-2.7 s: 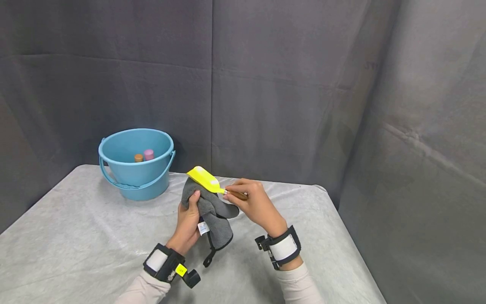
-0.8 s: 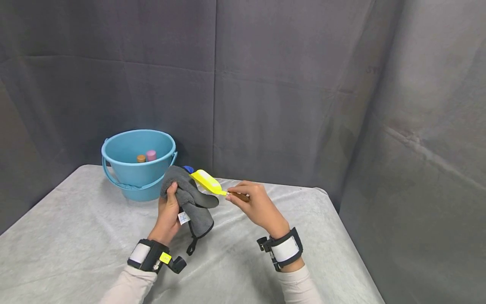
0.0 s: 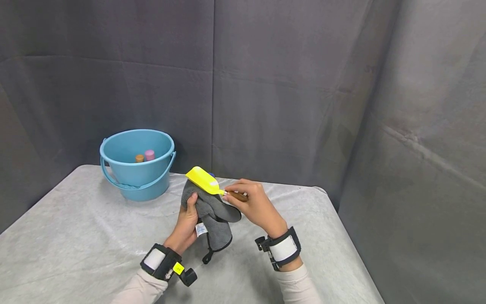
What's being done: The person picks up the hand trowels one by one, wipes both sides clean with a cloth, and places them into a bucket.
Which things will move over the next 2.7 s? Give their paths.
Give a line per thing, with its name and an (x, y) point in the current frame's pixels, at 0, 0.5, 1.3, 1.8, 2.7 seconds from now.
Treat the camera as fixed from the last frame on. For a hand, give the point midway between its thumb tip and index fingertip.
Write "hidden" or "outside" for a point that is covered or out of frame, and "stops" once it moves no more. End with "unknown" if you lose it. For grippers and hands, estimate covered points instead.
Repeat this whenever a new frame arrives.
gray cleaning cloth: (210, 213) (208, 212) (198, 205) (188, 199) (191, 201)
left hand: (202, 186) (200, 186) (188, 182) (178, 176) (182, 177)

